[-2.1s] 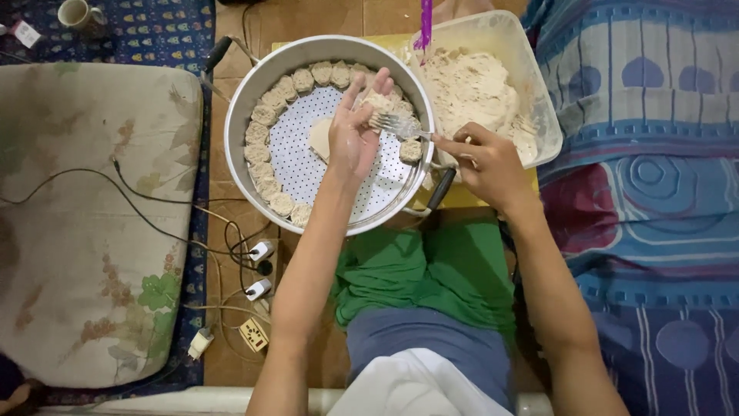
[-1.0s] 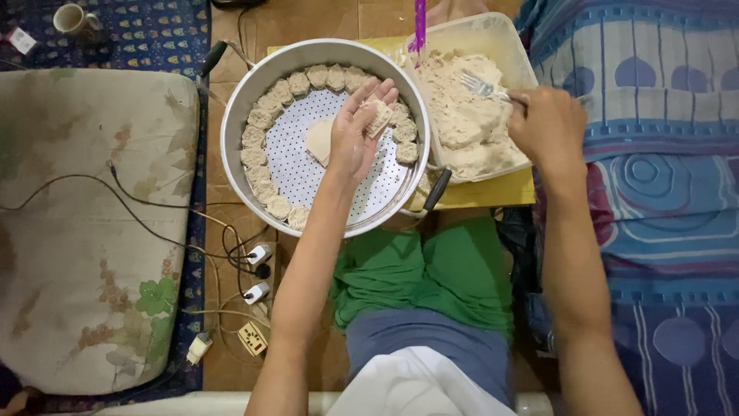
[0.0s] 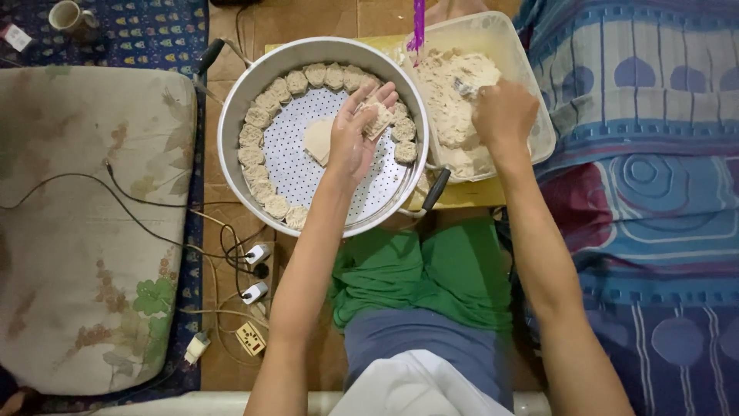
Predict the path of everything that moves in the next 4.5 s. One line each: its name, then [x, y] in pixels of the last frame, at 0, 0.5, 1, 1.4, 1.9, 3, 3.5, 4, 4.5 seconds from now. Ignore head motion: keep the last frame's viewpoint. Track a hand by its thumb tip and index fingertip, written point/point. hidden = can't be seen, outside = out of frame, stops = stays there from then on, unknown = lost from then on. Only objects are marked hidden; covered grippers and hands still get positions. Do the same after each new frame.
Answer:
metal fork: [473, 94] [478, 89] [479, 82] [422, 129] [424, 132] [484, 94] [464, 91] [465, 101] [466, 95]
left hand: [377, 110]/[374, 83] [379, 110]/[375, 82] [374, 101]/[371, 84] [364, 96]/[381, 83] [381, 113]/[377, 82] stops
right hand: [495, 103]/[488, 115] [482, 93]/[482, 90] [484, 87]/[482, 82] [447, 141]/[431, 130] [455, 146]/[434, 139] [509, 86]/[511, 102] [489, 90]/[489, 96] [475, 99]/[471, 98] [471, 95]/[468, 95]

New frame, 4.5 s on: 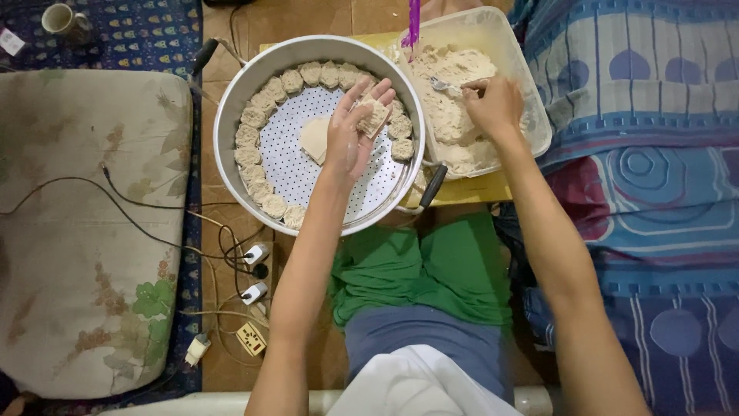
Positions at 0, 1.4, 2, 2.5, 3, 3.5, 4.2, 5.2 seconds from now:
metal fork: [461, 90] [415, 129] [419, 127] [419, 128] [425, 128] [429, 116] [409, 134] [402, 138]
beige open-topped dumpling: [372, 116] [373, 114] [368, 110] [365, 108] [369, 111] [363, 105] [355, 104] [357, 107]
left hand: [373, 105]/[369, 79] [371, 103]/[366, 77] [363, 99]/[352, 68] [359, 100]/[348, 63] [365, 99]/[355, 66] [368, 99]/[364, 85] [355, 97]/[355, 70] [349, 95]/[348, 73]
right hand: [466, 90]/[463, 90] [456, 149]/[420, 135] [457, 151]/[426, 133] [447, 149]/[426, 136] [460, 148]/[432, 133] [466, 131]/[434, 120] [440, 160]/[411, 139] [431, 168]/[408, 145]

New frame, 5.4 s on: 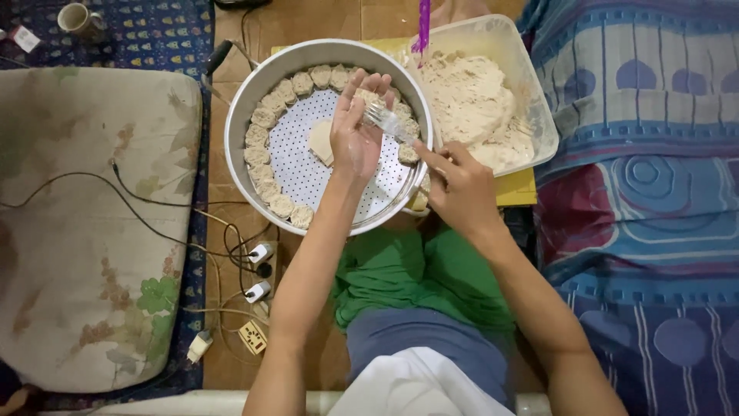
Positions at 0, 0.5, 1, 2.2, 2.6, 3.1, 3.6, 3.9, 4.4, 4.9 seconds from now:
metal fork: [410, 139] [406, 144] [510, 99] [500, 100] [498, 102] [499, 101] [501, 89] [453, 110] [427, 128] [425, 126]
beige open-topped dumpling: [367, 106] [368, 109] [370, 115] [377, 115] [377, 117] [381, 117] [380, 118] [385, 120] [385, 115] [378, 111]
left hand: [362, 97]/[361, 73] [357, 98]/[357, 76] [365, 105]/[363, 89] [376, 107]/[375, 88] [358, 95]/[376, 87] [360, 94]/[383, 82] [362, 93]/[383, 83] [365, 96]/[388, 87] [377, 108]/[381, 83] [369, 97]/[366, 68]
right hand: [437, 167]/[415, 144] [441, 182]/[411, 151] [517, 112]/[513, 112] [506, 102]/[513, 111] [508, 108]/[506, 105] [507, 107]/[508, 102] [504, 96]/[503, 95] [468, 121]/[459, 109] [464, 146]/[431, 130] [457, 155]/[431, 129]

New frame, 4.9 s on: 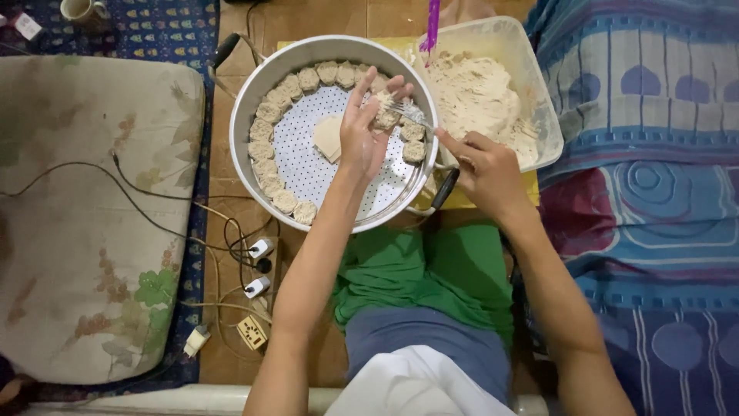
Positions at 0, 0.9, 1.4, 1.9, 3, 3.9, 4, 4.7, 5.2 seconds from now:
metal fork: [431, 127] [421, 130] [422, 140] [423, 132] [432, 120] [430, 121] [432, 111] [420, 137] [421, 141]
beige open-topped dumpling: [385, 111] [381, 116] [375, 109] [378, 108] [375, 98] [373, 106] [378, 104] [373, 110] [374, 111]
left hand: [376, 96]/[374, 67] [369, 97]/[383, 80] [373, 97]/[368, 72] [362, 93]/[377, 86] [345, 86]/[364, 94] [359, 93]/[372, 79] [361, 97]/[377, 78] [363, 93]/[370, 76] [365, 94]/[370, 74]
right hand: [462, 156]/[437, 130] [459, 159]/[425, 135] [442, 163]/[428, 143] [450, 160]/[427, 137] [468, 141]/[435, 122] [463, 145]/[431, 124] [467, 136]/[433, 115] [443, 166]/[421, 143] [445, 166]/[425, 143]

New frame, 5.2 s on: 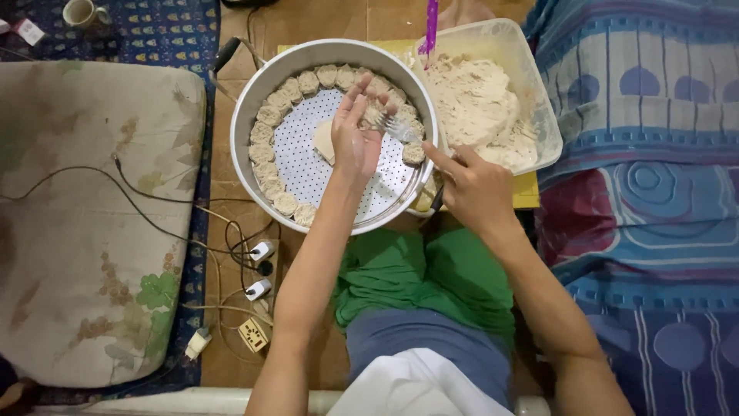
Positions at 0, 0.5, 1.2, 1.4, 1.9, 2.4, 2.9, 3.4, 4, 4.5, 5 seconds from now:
metal fork: [420, 142] [429, 134] [423, 130] [423, 126] [404, 138] [407, 139] [421, 126] [394, 142] [400, 141] [431, 138] [435, 144]
beige open-topped dumpling: [373, 113] [373, 111] [367, 102] [366, 106] [366, 107] [360, 105] [361, 108] [356, 112] [354, 111] [374, 121] [381, 127]
left hand: [364, 96]/[369, 76] [352, 89]/[378, 82] [352, 98]/[367, 76] [347, 93]/[363, 82] [348, 92]/[362, 86] [342, 92]/[356, 83] [346, 93]/[356, 80] [342, 98]/[349, 97] [340, 98]/[350, 94] [364, 102]/[377, 102] [380, 107]/[391, 109]
right hand: [445, 167]/[424, 144] [457, 157]/[435, 134] [451, 153]/[429, 133] [448, 155]/[425, 133] [428, 170]/[404, 145] [437, 170]/[411, 145] [448, 149]/[424, 131] [412, 177]/[393, 149] [426, 172]/[404, 146] [466, 161]/[430, 143] [470, 164]/[436, 148]

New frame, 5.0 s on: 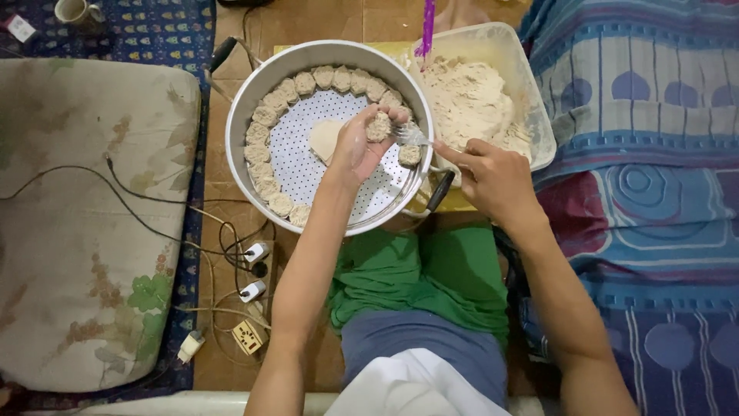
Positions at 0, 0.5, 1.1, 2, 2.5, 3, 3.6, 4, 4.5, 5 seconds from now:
metal fork: [432, 143] [434, 140] [440, 158] [441, 153] [442, 130] [399, 143] [396, 149] [408, 141] [401, 144] [413, 141]
beige open-topped dumpling: [378, 126] [382, 127] [388, 147] [390, 118] [383, 109] [368, 110] stops
left hand: [376, 106]/[388, 108] [370, 96]/[395, 107] [369, 94]/[402, 145] [358, 87]/[402, 97] [364, 105]/[375, 87] [336, 94]/[364, 98] [326, 91]/[356, 93] [350, 92]/[366, 93] stops
right hand: [466, 164]/[432, 148] [466, 161]/[435, 146] [480, 164]/[445, 163] [474, 170]/[448, 161] [472, 150]/[446, 137] [423, 176]/[403, 156] [419, 179]/[396, 156] [434, 171]/[410, 149] [428, 180]/[404, 155] [437, 172]/[414, 149]

